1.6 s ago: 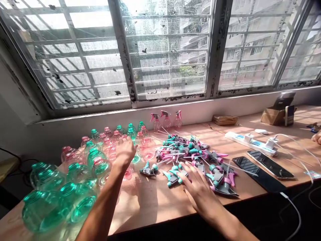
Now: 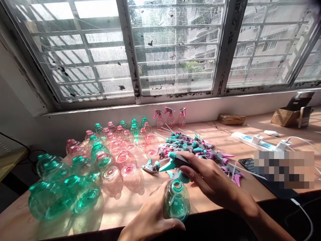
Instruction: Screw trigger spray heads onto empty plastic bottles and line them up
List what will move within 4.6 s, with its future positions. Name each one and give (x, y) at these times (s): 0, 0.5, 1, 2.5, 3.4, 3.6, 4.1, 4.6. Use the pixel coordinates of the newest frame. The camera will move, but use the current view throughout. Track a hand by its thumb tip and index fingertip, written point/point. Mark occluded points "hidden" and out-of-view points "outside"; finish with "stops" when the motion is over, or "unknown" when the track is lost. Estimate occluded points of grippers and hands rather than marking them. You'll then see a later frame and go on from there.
clear green plastic bottle: (177, 202) (164, 193) (166, 193) (170, 192) (169, 189) (168, 190) (170, 191) (170, 192)
teal and grey trigger spray head: (178, 161) (198, 180) (201, 181) (204, 179) (203, 181) (203, 182) (204, 180) (204, 179)
left hand: (183, 232)/(177, 180) (165, 209)/(155, 173) (168, 208)/(160, 176) (167, 208)/(156, 172) (164, 202)/(154, 169) (161, 200)/(151, 170) (165, 207)/(152, 170) (165, 208)/(155, 171)
right hand: (183, 169)/(173, 158) (186, 194)/(185, 181) (186, 191)/(187, 188) (188, 185)/(190, 182) (190, 189)/(188, 186) (189, 191)/(188, 189) (190, 189)/(189, 185) (190, 187)/(190, 182)

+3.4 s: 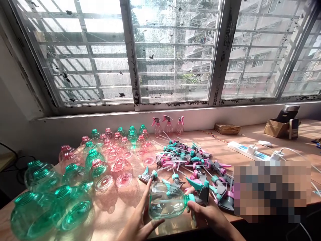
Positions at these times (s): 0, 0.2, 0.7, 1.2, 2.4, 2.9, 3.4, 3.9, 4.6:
left hand: (161, 216)/(152, 179) (158, 214)/(149, 180) (162, 222)/(149, 180) (162, 223)/(152, 182) (163, 220)/(151, 179) (162, 226)/(153, 182) (161, 221)/(153, 183) (159, 224)/(152, 183) (161, 225)/(152, 180)
right hand: (189, 201)/(186, 198) (188, 204)/(187, 201) (189, 201)/(188, 197) (189, 199)/(188, 194) (191, 195)/(190, 193) (191, 194)/(190, 194) (190, 198)/(189, 195) stops

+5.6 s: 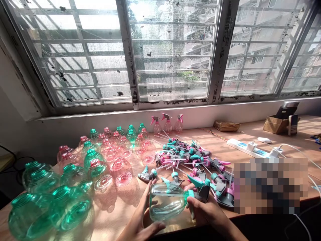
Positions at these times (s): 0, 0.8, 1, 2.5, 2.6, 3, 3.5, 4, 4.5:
left hand: (161, 221)/(150, 180) (161, 223)/(151, 180) (160, 229)/(150, 179) (158, 220)/(153, 182) (158, 220)/(152, 181) (158, 221)/(150, 178) stops
right hand: (188, 196)/(187, 194) (190, 198)/(186, 193) (189, 198)/(184, 186) (189, 196)/(187, 193) (189, 196)/(187, 192) (188, 198)/(183, 188) (188, 199)/(183, 189) (188, 198)/(185, 192) (188, 197)/(184, 191)

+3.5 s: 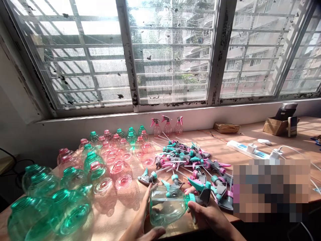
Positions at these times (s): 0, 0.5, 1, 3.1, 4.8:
right hand: (189, 203)/(184, 192) (189, 201)/(185, 195) (189, 200)/(185, 194) (188, 203)/(183, 194) (187, 206)/(185, 201)

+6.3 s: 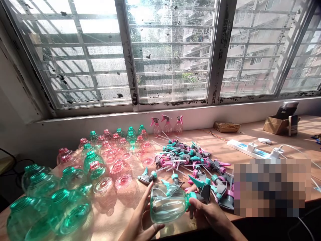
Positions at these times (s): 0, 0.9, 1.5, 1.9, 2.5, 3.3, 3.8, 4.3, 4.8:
left hand: (161, 222)/(152, 181) (162, 222)/(153, 180) (162, 222)/(151, 181) (161, 225)/(151, 182) (160, 221)/(149, 181) (160, 228)/(149, 184) (161, 226)/(149, 183) (161, 224)/(150, 183) (160, 224)/(149, 183)

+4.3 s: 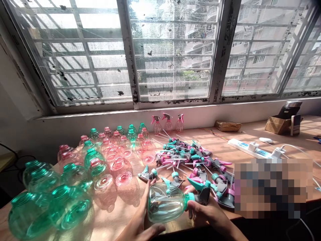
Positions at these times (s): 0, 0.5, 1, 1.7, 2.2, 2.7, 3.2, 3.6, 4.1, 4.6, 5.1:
left hand: (160, 222)/(150, 181) (160, 221)/(149, 180) (159, 219)/(151, 182) (156, 215)/(147, 180) (158, 216)/(147, 180) (161, 218)/(149, 178) stops
right hand: (189, 202)/(187, 198) (189, 201)/(184, 191) (189, 202)/(187, 198) (189, 202)/(187, 196) (189, 201)/(187, 198) (190, 200)/(185, 192) (189, 199)/(187, 195) (189, 201)/(188, 197) (187, 203)/(185, 199) stops

